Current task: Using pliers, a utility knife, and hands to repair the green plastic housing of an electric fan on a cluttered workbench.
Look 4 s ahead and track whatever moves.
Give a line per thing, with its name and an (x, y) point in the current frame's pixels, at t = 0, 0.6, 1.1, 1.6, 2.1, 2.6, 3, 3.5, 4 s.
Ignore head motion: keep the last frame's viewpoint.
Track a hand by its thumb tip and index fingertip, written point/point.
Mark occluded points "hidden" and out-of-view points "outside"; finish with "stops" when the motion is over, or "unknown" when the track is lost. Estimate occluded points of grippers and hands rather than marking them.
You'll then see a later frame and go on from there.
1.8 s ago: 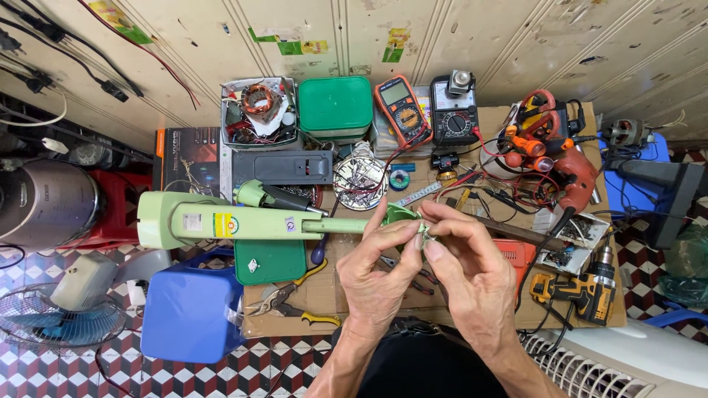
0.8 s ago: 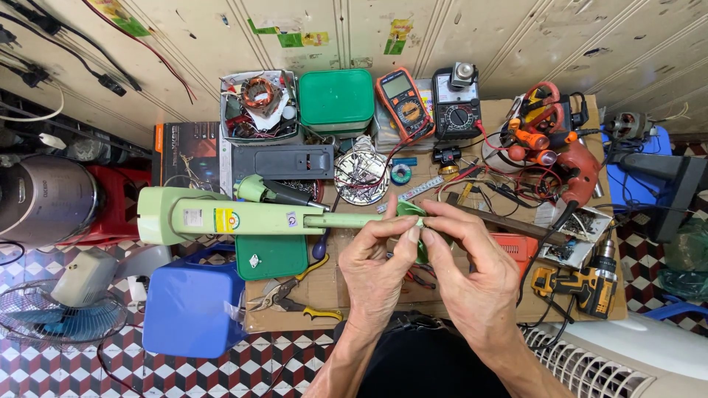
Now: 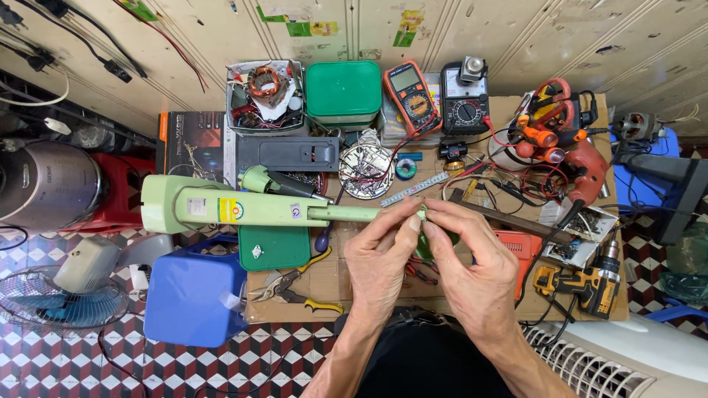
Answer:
small green plastic fan bracket: (427, 238) (417, 253) (415, 266) (419, 268) (420, 278) (418, 301) (413, 292) (415, 289) (412, 286)
left hand: (414, 223)/(413, 201) (408, 242)/(396, 205) (406, 254)/(394, 217) (409, 256)/(399, 220) (416, 267)/(408, 231) (405, 278)/(389, 245) (401, 271)/(385, 239) (403, 272)/(389, 241) (402, 272)/(393, 246)
right hand: (429, 232)/(432, 213) (439, 242)/(432, 225) (433, 256)/(428, 241) (437, 262)/(431, 245) (443, 267)/(437, 250) (424, 276)/(420, 271) (423, 270)/(420, 264) (425, 271)/(424, 258) (428, 272)/(425, 261)

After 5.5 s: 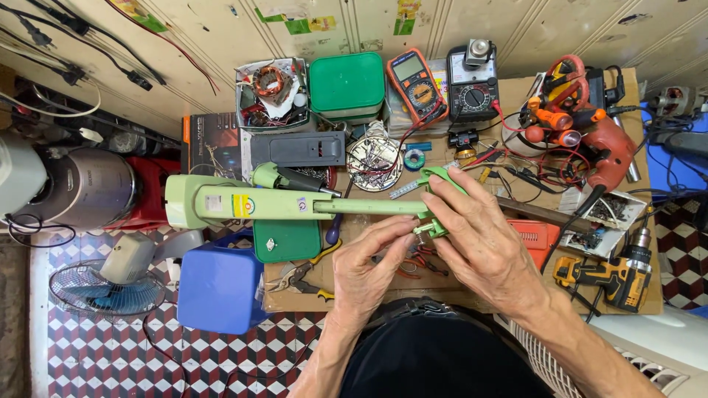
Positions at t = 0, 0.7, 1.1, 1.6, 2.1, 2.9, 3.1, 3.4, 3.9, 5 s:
small green plastic fan bracket: (438, 210) (442, 234) (425, 243) (423, 255) (425, 258) (425, 256) (428, 249) (426, 242) (455, 247) (449, 247)
left hand: (409, 238)/(410, 222) (413, 236)/(414, 225) (411, 237)/(414, 224) (420, 241)/(419, 226) (420, 243)/(419, 228) (423, 247)/(423, 231) (425, 241)/(421, 224) (411, 226)/(413, 220) (423, 245)/(419, 217) (413, 246)/(407, 221)
right hand: (438, 241)/(428, 194) (431, 250)/(427, 210) (425, 249)/(423, 222) (436, 246)/(434, 222) (439, 245)/(439, 225) (442, 243)/(441, 231) (450, 237)/(440, 223) (432, 253)/(434, 215) (451, 237)/(440, 223) (443, 235)/(434, 226)

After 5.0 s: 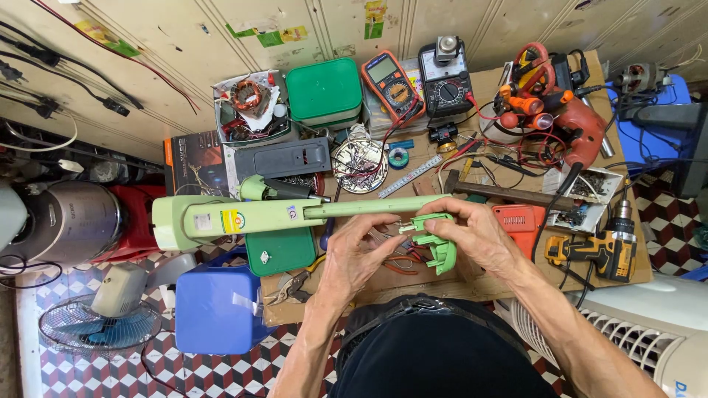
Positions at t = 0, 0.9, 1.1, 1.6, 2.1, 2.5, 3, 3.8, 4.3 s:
small green plastic fan bracket: (437, 238) (433, 244) (434, 244) (434, 250) (471, 229) (473, 213) (464, 217) (461, 229) (465, 234)
long pale green fan stand: (265, 217) (265, 217) (265, 217) (265, 217) (265, 217) (261, 219) (267, 202) (260, 198) (259, 199)
left hand: (402, 240)/(394, 216) (397, 245)/(394, 228) (398, 245)/(394, 228) (398, 252)/(392, 235) (389, 221)/(390, 224) (382, 204)/(381, 202) (391, 208)/(391, 212) (387, 209)/(386, 213) (383, 209)/(385, 215)
right hand: (431, 226)/(421, 219) (426, 235)/(416, 226) (426, 235)/(417, 226) (427, 242)/(418, 234) (473, 238)/(473, 217) (470, 228)/(479, 196) (465, 236)/(464, 199) (457, 249)/(466, 208) (458, 253)/(465, 212)

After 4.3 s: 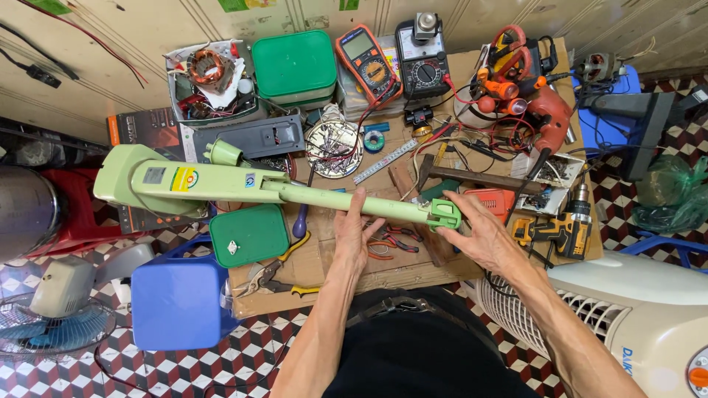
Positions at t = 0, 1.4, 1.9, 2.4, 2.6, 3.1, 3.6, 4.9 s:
small green plastic fan bracket: (445, 213) (434, 207) (438, 205) (434, 203) (434, 203) (430, 201) (430, 199) (416, 192)
long pale green fan stand: (227, 184) (236, 193) (232, 194) (229, 196) (230, 194) stops
left hand: (362, 191)/(362, 198) (347, 184)/(351, 190) (346, 181)/(350, 188) (344, 181)/(349, 185) (344, 180)/(349, 187) (345, 180)/(349, 186) (342, 179)/(350, 188) (335, 175)/(346, 185)
right hand: (438, 233)/(444, 191) (428, 224)/(427, 183) (435, 221)/(425, 186) (433, 216)/(423, 183) (430, 218)/(420, 184) (428, 220)/(420, 184) (429, 218)/(421, 184) (411, 214)/(421, 174)

